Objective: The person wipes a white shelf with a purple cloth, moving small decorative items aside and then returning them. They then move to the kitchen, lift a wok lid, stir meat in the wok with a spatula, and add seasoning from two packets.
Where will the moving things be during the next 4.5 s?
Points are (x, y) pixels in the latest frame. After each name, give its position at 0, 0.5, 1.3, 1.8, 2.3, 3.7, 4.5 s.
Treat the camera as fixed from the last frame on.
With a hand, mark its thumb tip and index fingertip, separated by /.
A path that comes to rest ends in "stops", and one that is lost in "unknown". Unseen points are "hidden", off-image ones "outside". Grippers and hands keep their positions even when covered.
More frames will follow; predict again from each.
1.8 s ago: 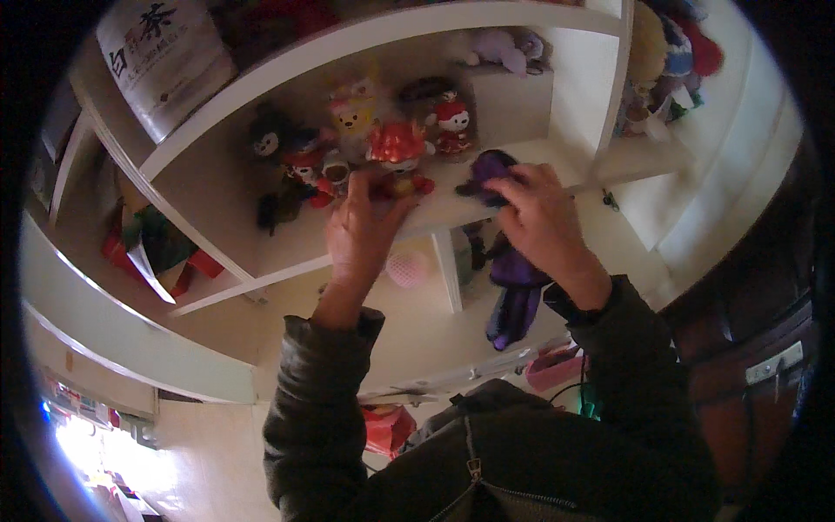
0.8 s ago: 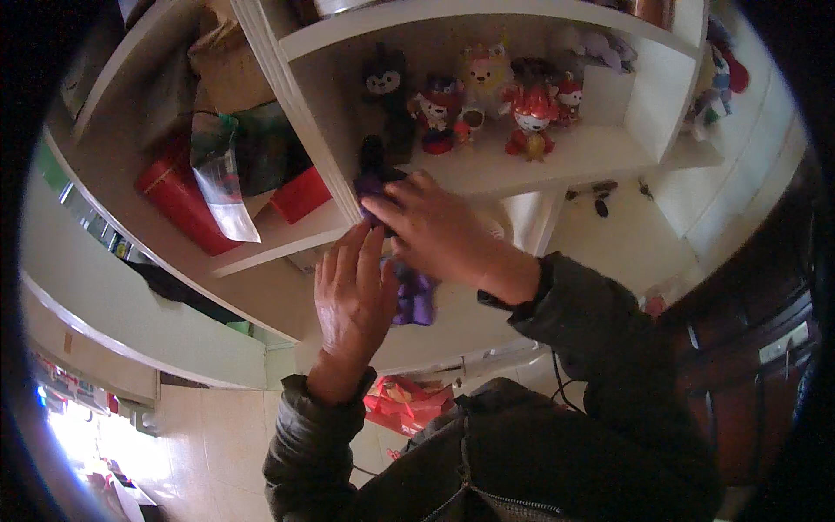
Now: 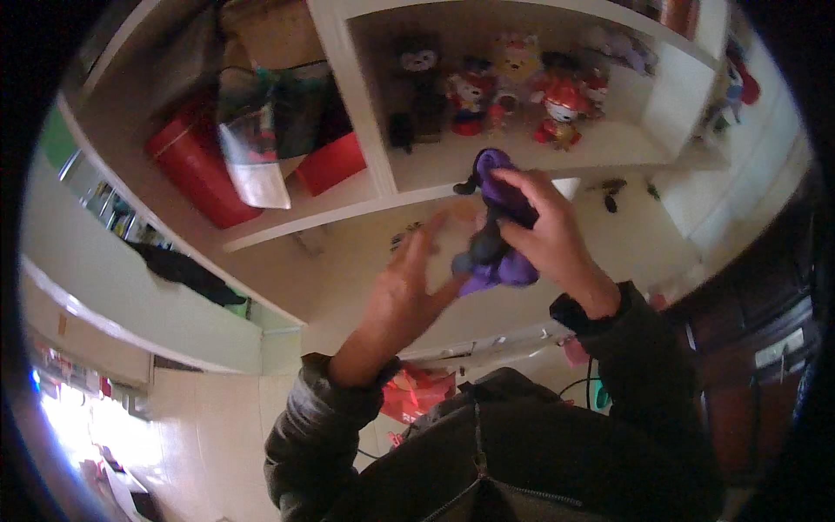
purple and dark grey cloth: (500, 224) (335, 254) (260, 252) (235, 276) (259, 304) (328, 325) (396, 348)
left hand: (453, 278)/(442, 219) (322, 258)/(299, 221) (246, 269)/(241, 242) (205, 262)/(172, 246) (263, 307)/(236, 286) (326, 336)/(323, 332) (416, 367)/(398, 346)
right hand: (505, 218)/(495, 171) (428, 293)/(407, 229) (450, 263)/(431, 213) (458, 248)/(442, 201) (439, 254)/(423, 212) (457, 290)/(447, 248) (519, 291)/(507, 255)

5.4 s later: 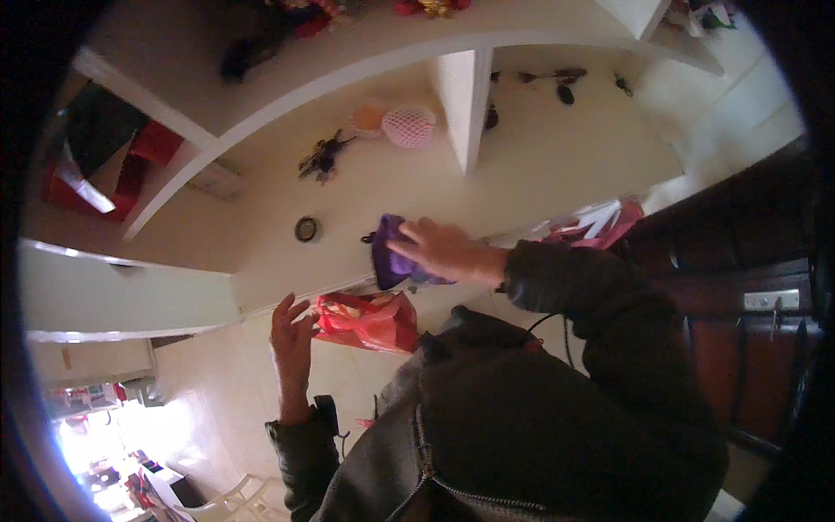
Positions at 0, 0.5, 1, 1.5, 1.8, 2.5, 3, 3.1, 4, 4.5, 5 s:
purple and dark grey cloth: (391, 252) (569, 200) (434, 238) (628, 171) (559, 174) (632, 121) (683, 172) (669, 161) (441, 244) (306, 277) (295, 250)
left hand: (308, 320)/(290, 294) (309, 332)/(295, 313) (331, 335)/(316, 313) (352, 334)/(341, 314) (362, 336)/(347, 316) (451, 301)/(427, 281) (461, 288)/(441, 268) (463, 295)/(442, 275) (345, 475)/(329, 468) (300, 479)/(288, 473) (215, 423)/(208, 417)
right hand: (418, 255)/(392, 240) (582, 211)/(577, 176) (459, 245)/(439, 225) (631, 173)/(636, 156) (556, 187)/(564, 159) (634, 140)/(641, 128) (684, 176)/(692, 172) (672, 170)/(681, 163) (441, 248)/(443, 222) (297, 277)/(301, 255) (262, 220)/(268, 202)

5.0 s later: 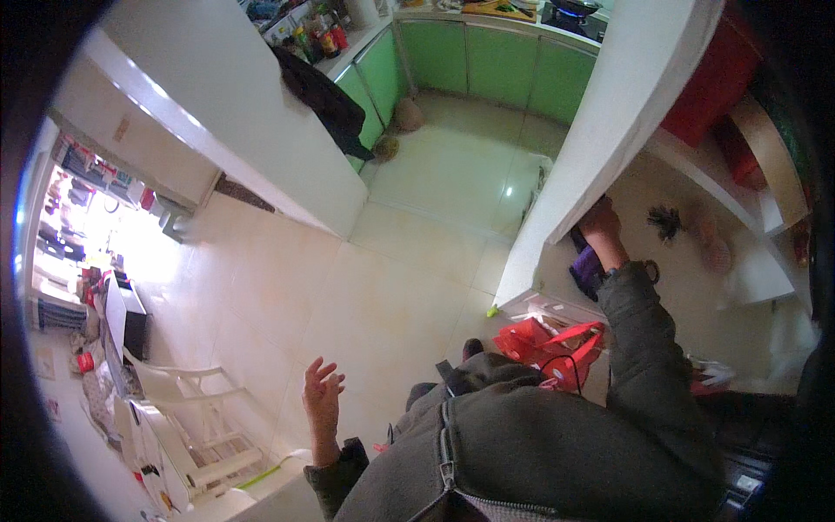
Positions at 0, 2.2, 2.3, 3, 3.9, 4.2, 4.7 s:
purple and dark grey cloth: (586, 261) (501, 47) (504, 46) (580, 51) (635, 76) (673, 86) (781, 128)
left hand: (333, 377)/(320, 358) (480, 22)/(487, 16) (484, 21)/(492, 15) (552, 29)/(562, 36) (643, 37)/(654, 37) (647, 36)/(656, 36) (654, 34)/(657, 32)
right hand: (577, 207)/(588, 195) (493, 32)/(508, 22) (495, 30)/(510, 22) (600, 25)/(607, 22) (645, 52)/(652, 54) (691, 63)/(695, 66) (776, 98)/(780, 103)

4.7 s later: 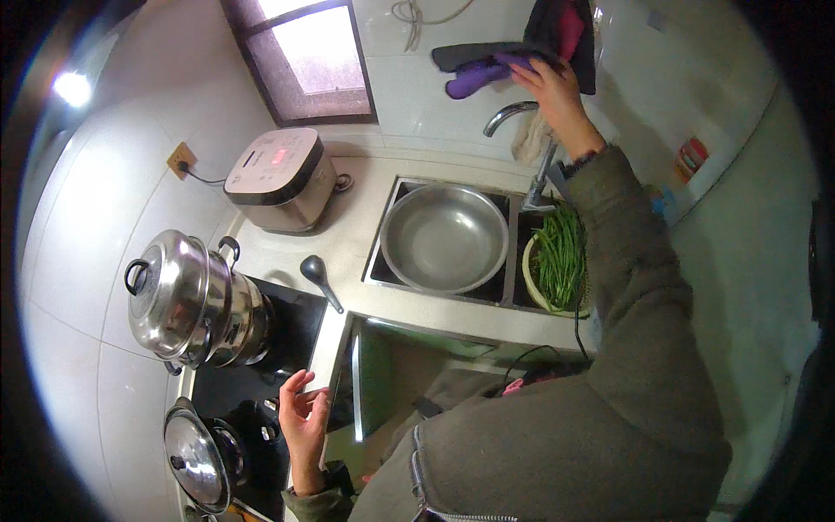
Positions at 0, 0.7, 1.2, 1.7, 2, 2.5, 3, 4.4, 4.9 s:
purple and dark grey cloth: (489, 65) (528, 126) stops
steel wok lid with black knob: (194, 459) (194, 459) (194, 459) (194, 459) (194, 459) (194, 459) (194, 459) (198, 464) (183, 472)
left hand: (324, 396)/(303, 373) (350, 404)/(327, 385) outside/(312, 514) outside outside outside outside outside outside
right hand: (532, 62)/(532, 55) (532, 181)/(537, 171) (375, 309)/(372, 308) (285, 431)/(280, 423) (252, 426)/(249, 419) (258, 438)/(256, 429) (267, 471)/(263, 461) (187, 460)/(176, 450) (168, 469)/(155, 452)

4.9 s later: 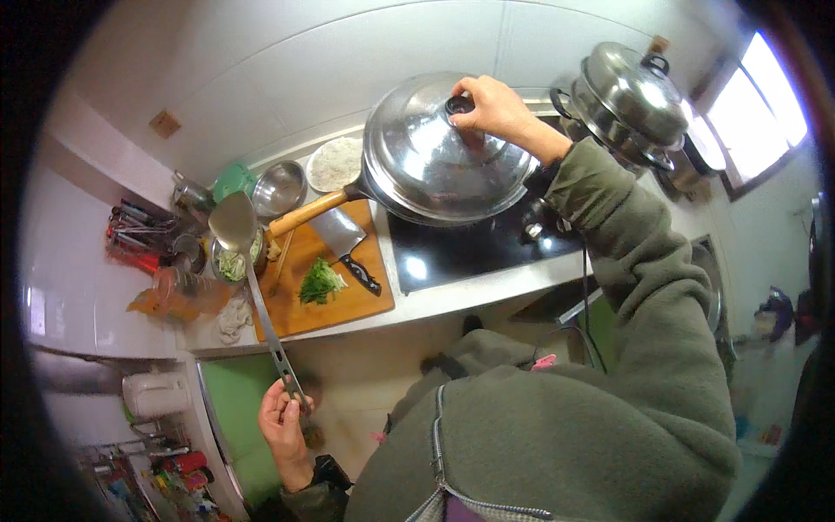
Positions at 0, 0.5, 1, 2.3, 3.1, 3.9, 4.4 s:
steel wok lid with black knob: (447, 144) (593, 247) (662, 266) (648, 232) stops
long steel spatula: (257, 298) (331, 231) (381, 221) (525, 206) (502, 147) (486, 172) (516, 147)
left hand: (293, 400)/(285, 379) (314, 349)/(310, 322) (370, 341)/(362, 312) (521, 320)/(510, 292) (326, 234)/(307, 208) (295, 236)/(286, 222) (294, 234)/(286, 219)
right hand: (454, 120)/(458, 96) (602, 238)/(615, 213) (676, 256)/(687, 252) (640, 225)/(639, 210) (554, 202)/(548, 196) (519, 189)/(510, 180) (570, 167)/(559, 150)

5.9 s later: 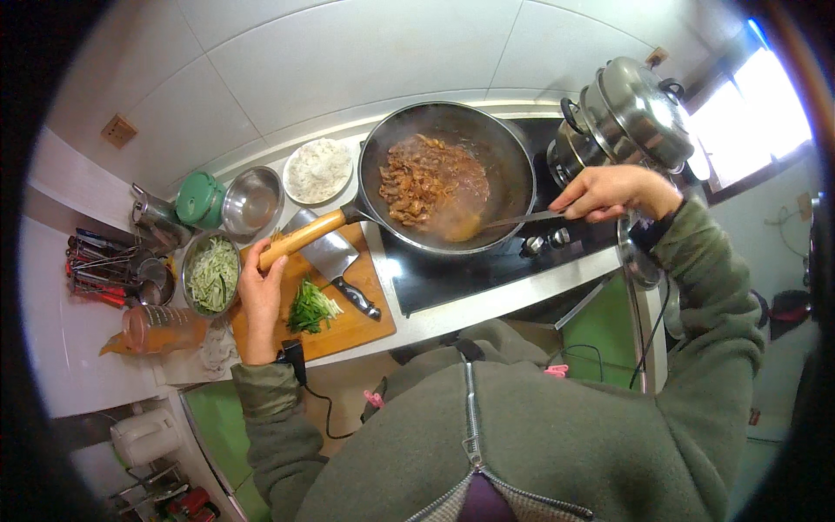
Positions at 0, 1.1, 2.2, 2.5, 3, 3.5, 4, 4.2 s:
long steel spatula: (502, 222) (546, 166) (461, 147) (492, 198) (497, 209) (502, 197) (506, 209) (511, 183)
left hand: (281, 259)/(268, 241) (280, 260)/(267, 241) (278, 262)/(265, 243) (278, 259)/(265, 240) (276, 262)/(255, 238) (276, 324)/(245, 302) (297, 359)/(262, 339) (297, 372)/(260, 355)
right hand: (571, 217)/(556, 215) (603, 196)/(591, 173) (545, 190)/(512, 168) (572, 228)/(541, 212) (564, 254)/(546, 233) (562, 243)/(546, 222) (565, 253)/(553, 231) (567, 239)/(555, 218)

